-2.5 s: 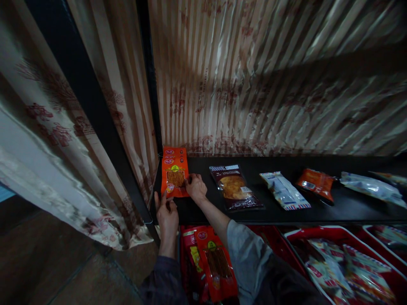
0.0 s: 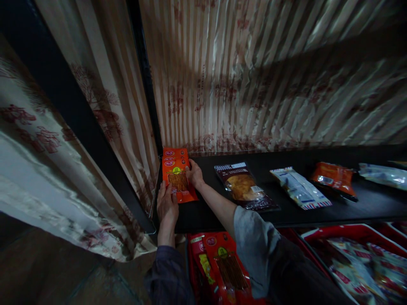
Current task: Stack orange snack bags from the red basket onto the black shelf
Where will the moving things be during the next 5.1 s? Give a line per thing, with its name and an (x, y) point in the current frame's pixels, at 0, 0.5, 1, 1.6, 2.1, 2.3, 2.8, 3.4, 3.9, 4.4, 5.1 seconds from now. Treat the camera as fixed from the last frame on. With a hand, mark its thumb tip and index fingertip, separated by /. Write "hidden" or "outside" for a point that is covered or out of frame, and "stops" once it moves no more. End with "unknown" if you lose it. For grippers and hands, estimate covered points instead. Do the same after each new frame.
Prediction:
left hand: (172, 194)/(170, 184) (168, 194)/(169, 183) (172, 191)/(165, 182) (174, 171)/(165, 168) (170, 169)/(163, 164) (171, 171)/(162, 166) stops

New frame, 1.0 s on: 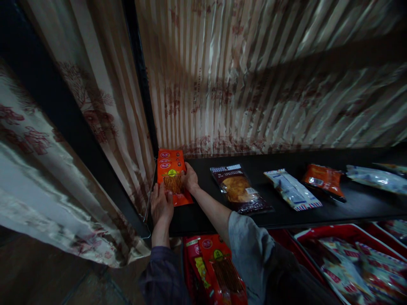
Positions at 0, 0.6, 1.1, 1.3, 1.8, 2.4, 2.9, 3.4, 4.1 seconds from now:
left hand: (168, 193)/(161, 184) (170, 173)/(161, 169) (166, 171)/(159, 166) (167, 172)/(158, 168) stops

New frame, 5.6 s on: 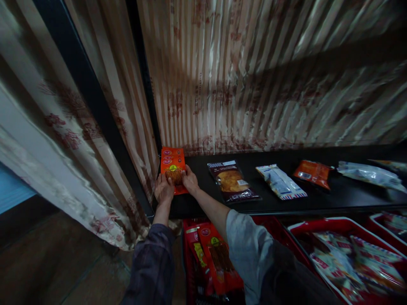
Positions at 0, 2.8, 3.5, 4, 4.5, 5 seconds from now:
orange snack bag: (218, 255) (218, 256) (236, 291) (273, 300) outside (271, 300)
left hand: (169, 180)/(164, 174) (216, 268)/(215, 269) outside/(227, 302) (260, 302)/(249, 279) (244, 263)/(238, 262) outside/(254, 296)
right hand: (183, 171)/(183, 166) (240, 276)/(238, 275) (259, 275)/(258, 280) (292, 288)/(285, 277) (305, 295)/(296, 282) (295, 274)/(290, 269)

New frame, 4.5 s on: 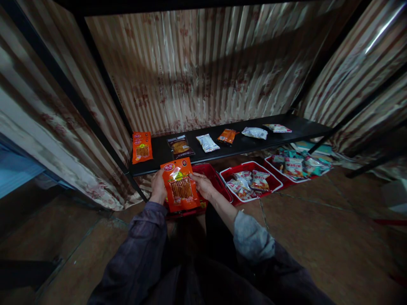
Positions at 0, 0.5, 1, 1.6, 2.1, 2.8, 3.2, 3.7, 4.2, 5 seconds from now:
orange snack bag: (180, 186) (179, 182) (180, 181) (172, 175) (173, 171) (176, 170) (169, 166) (173, 185) (178, 186) (169, 180)
left hand: (165, 169)/(165, 171) (170, 181)/(170, 180) (170, 185)/(170, 181) (164, 178)/(164, 173) (169, 187)/(168, 178) (171, 185)/(164, 171) (173, 173)/(170, 168) (163, 182)/(170, 180) (167, 183)/(174, 182) (153, 171)/(157, 168)
right hand: (189, 175)/(189, 175) (187, 171)/(188, 171) (187, 168)/(185, 169) (185, 183)/(183, 176) (186, 183)/(185, 174) (186, 180)/(185, 174) (174, 189)/(168, 180) (185, 162)/(184, 161) (186, 167)/(187, 166) (186, 191)/(183, 185)

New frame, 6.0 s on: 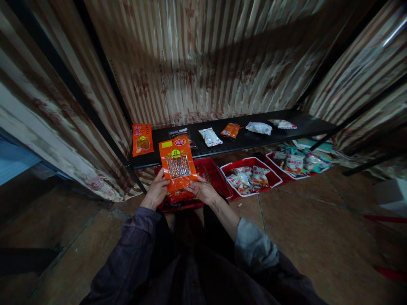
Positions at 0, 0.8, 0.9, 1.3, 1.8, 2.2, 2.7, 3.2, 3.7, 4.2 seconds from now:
orange snack bag: (177, 165) (175, 167) (175, 167) (177, 163) (183, 167) (178, 169) (163, 163) (149, 145) (145, 143) (145, 144)
left hand: (173, 182)/(170, 165) (175, 183)/(171, 169) (176, 184)/(172, 169) (181, 187)/(180, 172) (181, 183)/(183, 177) (166, 174)/(165, 174) (154, 166)/(154, 166) (140, 152)/(139, 148) (137, 150)/(138, 146) (137, 150)/(138, 146)
right hand: (189, 183)/(190, 177) (189, 181)/(186, 163) (188, 181)/(185, 164) (180, 174)/(179, 166) (191, 166)/(186, 170) (184, 166)/(182, 169) (167, 164)/(167, 165) (152, 145)/(153, 148) (149, 144)/(149, 146) (150, 145)/(153, 142)

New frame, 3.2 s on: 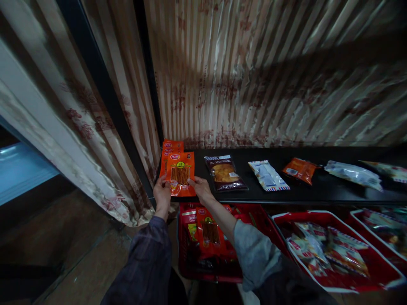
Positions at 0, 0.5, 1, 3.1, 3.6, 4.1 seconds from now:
orange snack bag: (180, 174) (173, 166) stops
orange snack bag: (211, 230) (211, 230) (211, 230) (211, 228) (211, 229) (217, 245)
right hand: (186, 178)/(186, 180) (179, 170)/(179, 173) (180, 172)/(183, 168) (224, 244)/(220, 239) unknown

